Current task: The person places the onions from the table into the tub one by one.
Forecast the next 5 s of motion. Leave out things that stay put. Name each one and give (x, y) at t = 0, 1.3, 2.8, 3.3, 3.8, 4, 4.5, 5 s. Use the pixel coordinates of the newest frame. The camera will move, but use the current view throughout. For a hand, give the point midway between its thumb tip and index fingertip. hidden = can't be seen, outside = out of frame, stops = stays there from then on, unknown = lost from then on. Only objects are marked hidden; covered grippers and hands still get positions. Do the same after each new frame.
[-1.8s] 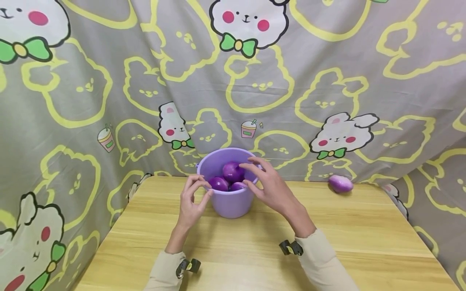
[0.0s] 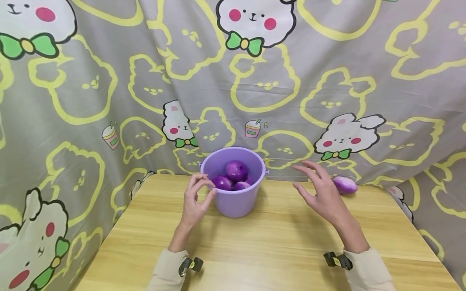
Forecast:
right hand: (296, 178) (326, 179) (340, 180) stops

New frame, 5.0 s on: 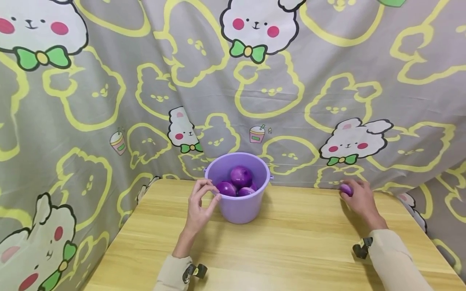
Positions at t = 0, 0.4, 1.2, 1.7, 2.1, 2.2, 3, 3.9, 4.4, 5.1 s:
purple and white onion: (349, 189) (350, 189) (354, 189) (355, 187) (354, 185) (354, 184) (354, 181) (352, 179) stops
right hand: (345, 189) (346, 189) (350, 187) (353, 186) (352, 183) (352, 183) (352, 181) (350, 179) stops

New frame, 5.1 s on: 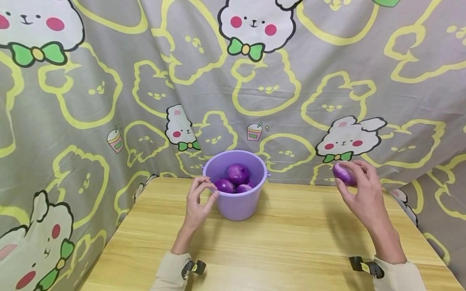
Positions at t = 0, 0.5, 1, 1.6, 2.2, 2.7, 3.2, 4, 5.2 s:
purple and white onion: (345, 173) (341, 172) (337, 172) (328, 172) (322, 171) (314, 171) (306, 170) (293, 173) (276, 172)
right hand: (342, 174) (338, 173) (332, 174) (325, 175) (317, 175) (310, 174) (301, 174) (288, 177) (271, 176)

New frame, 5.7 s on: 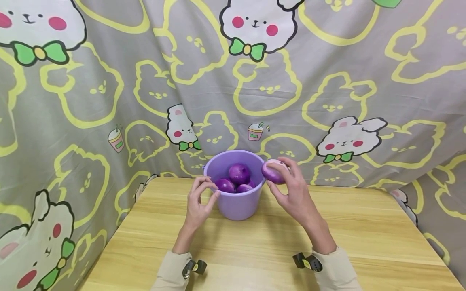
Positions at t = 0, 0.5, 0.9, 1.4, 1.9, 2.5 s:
purple and white onion: (275, 171) (272, 170) (268, 171) (262, 172) (256, 173) (249, 178)
right hand: (269, 175) (265, 175) (261, 175) (255, 176) (251, 176) (248, 178)

